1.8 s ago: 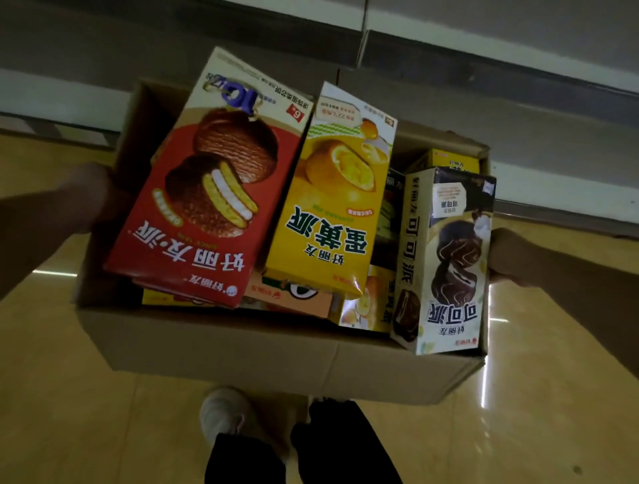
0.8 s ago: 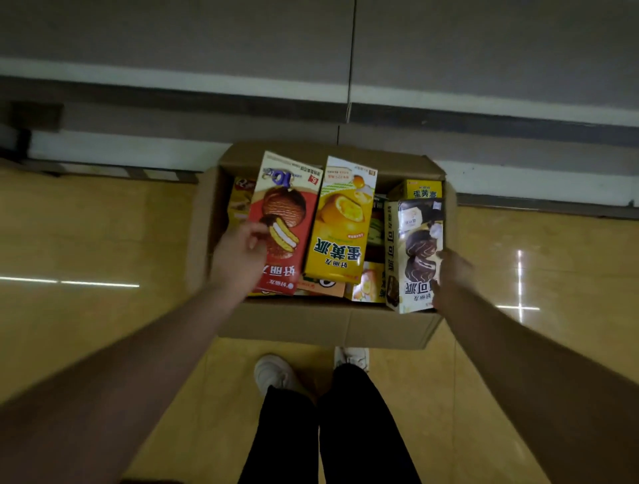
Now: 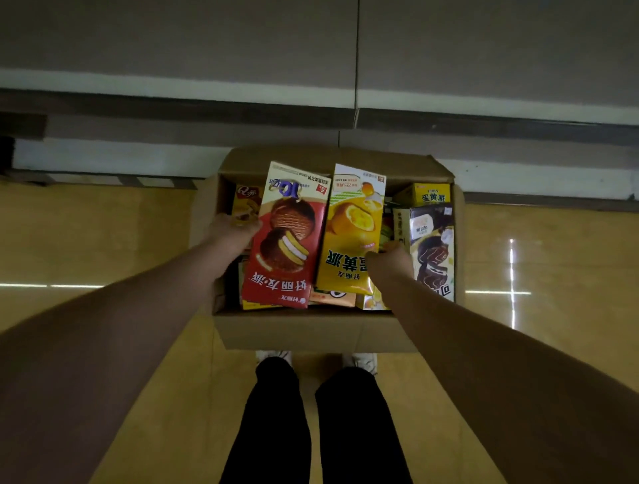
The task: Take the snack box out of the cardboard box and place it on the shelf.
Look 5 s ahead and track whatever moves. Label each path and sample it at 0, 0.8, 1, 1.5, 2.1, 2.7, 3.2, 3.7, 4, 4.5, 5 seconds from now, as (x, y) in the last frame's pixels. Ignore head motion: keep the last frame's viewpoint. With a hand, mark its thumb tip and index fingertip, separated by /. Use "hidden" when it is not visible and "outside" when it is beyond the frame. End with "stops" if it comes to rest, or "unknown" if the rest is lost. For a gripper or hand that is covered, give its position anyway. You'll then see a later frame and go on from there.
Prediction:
red chocolate pie box: (287, 236) (284, 222) (291, 219) (276, 230) (208, 234) hidden hidden hidden hidden hidden hidden
yellow custard pie box: (352, 230) (351, 227) (351, 227) (341, 230) (385, 253) hidden hidden hidden hidden hidden hidden
left hand: (262, 217)/(242, 222) (282, 215)/(261, 216) (285, 214)/(267, 212) (264, 225)/(257, 229) (185, 232)/(178, 201) unknown
right hand: (368, 252)/(372, 251) (345, 239)/(369, 244) (337, 224)/(366, 222) (347, 228)/(368, 213) (393, 248)/(408, 204) unknown

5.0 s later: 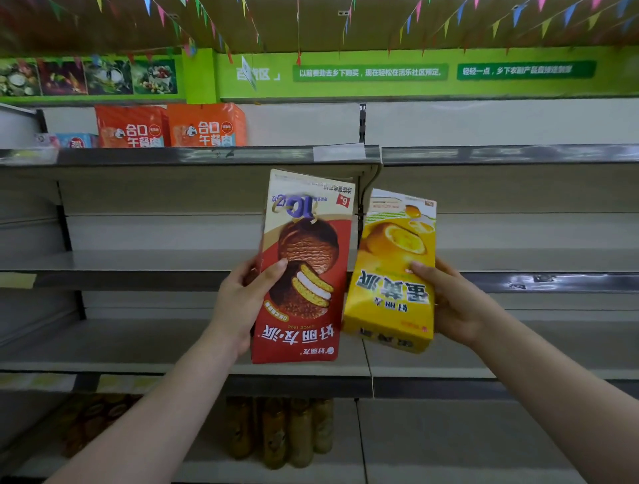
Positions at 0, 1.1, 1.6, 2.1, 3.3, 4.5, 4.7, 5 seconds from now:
red chocolate pie box: (304, 267) (291, 268) (297, 257) (279, 288) (241, 326) (196, 264) (226, 242) (257, 232)
yellow custard pie box: (392, 269) (429, 257) (432, 258) (437, 258) stops
left hand: (286, 266)/(278, 258) (273, 264)/(266, 264) (278, 252)/(273, 252) (272, 293)/(271, 295) (144, 348)/(149, 333) (106, 263)/(118, 234) (154, 237)/(150, 209) (203, 235)/(194, 213)
right hand: (407, 267)/(413, 255) (408, 241)/(427, 262) (417, 231)/(435, 252) (341, 303)/(353, 302) (315, 342)/(308, 282) (252, 263)/(264, 263) (272, 243)/(289, 242) (297, 227)/(312, 226)

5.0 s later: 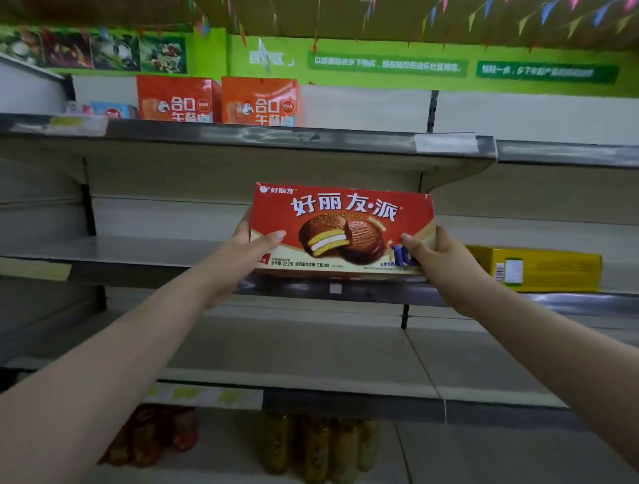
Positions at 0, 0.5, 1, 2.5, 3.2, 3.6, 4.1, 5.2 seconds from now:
red chocolate pie box: (342, 231) (332, 242) (319, 236) (320, 229) stops
yellow custard pie box: (536, 269) (536, 269) (536, 269) (536, 269) (536, 269) (536, 269) (506, 265) (510, 408)
left hand: (287, 232)/(269, 204) (289, 255)/(281, 221) (283, 248)/(284, 220) (284, 239)/(268, 239) (388, 223)/(391, 229) (459, 238)/(436, 280) (505, 253)/(492, 271) outside/(458, 403)
right hand: (400, 229)/(409, 228) (370, 249)/(386, 232) (347, 242)/(361, 225) (350, 234)/(369, 240) (395, 227)/(400, 233) (466, 270)/(477, 283) (539, 311)/(545, 320) outside/(629, 449)

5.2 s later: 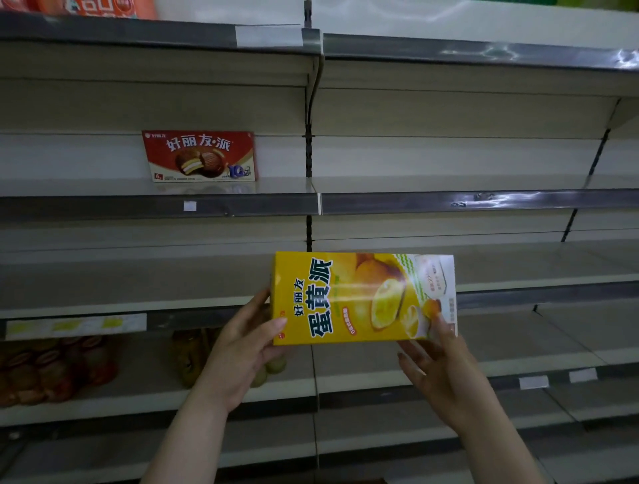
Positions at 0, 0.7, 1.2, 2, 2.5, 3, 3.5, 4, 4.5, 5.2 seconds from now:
yellow custard pie box: (363, 297) (326, 303) (332, 287) (321, 303) (297, 153) (300, 160) (306, 167) (311, 164) (302, 163) (303, 162)
left hand: (291, 329)/(281, 289) (251, 301)/(261, 293) (261, 292)/(247, 262) (286, 303)/(281, 192) (244, 160)/(219, 137) (263, 157)/(248, 156) (272, 169)/(268, 163) (276, 172)/(269, 159) (252, 159)/(248, 151) (253, 167)/(254, 159)
right hand: (432, 312)/(419, 307) (399, 297)/(390, 252) (412, 289)/(401, 273) (286, 258)/(251, 180) (354, 131)/(356, 137) (335, 142)/(335, 148) (338, 157)/(341, 156) (342, 165)/(340, 156) (332, 160)/(335, 158) (335, 156)/(347, 165)

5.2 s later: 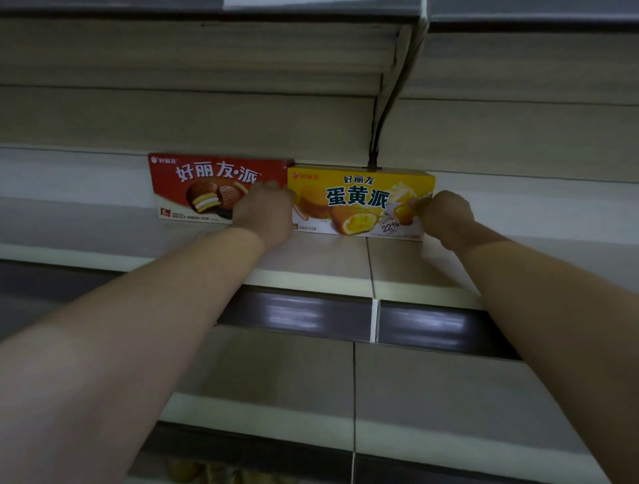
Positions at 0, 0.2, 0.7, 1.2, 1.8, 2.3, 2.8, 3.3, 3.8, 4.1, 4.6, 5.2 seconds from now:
left hand: (285, 212)/(290, 198) (279, 205)/(282, 202) (291, 222)/(299, 237) outside outside outside outside outside outside outside outside unknown
right hand: (411, 204)/(429, 222) (422, 215)/(434, 225) (404, 257)/(417, 273) (297, 429)/(305, 470) outside outside outside outside outside outside outside unknown

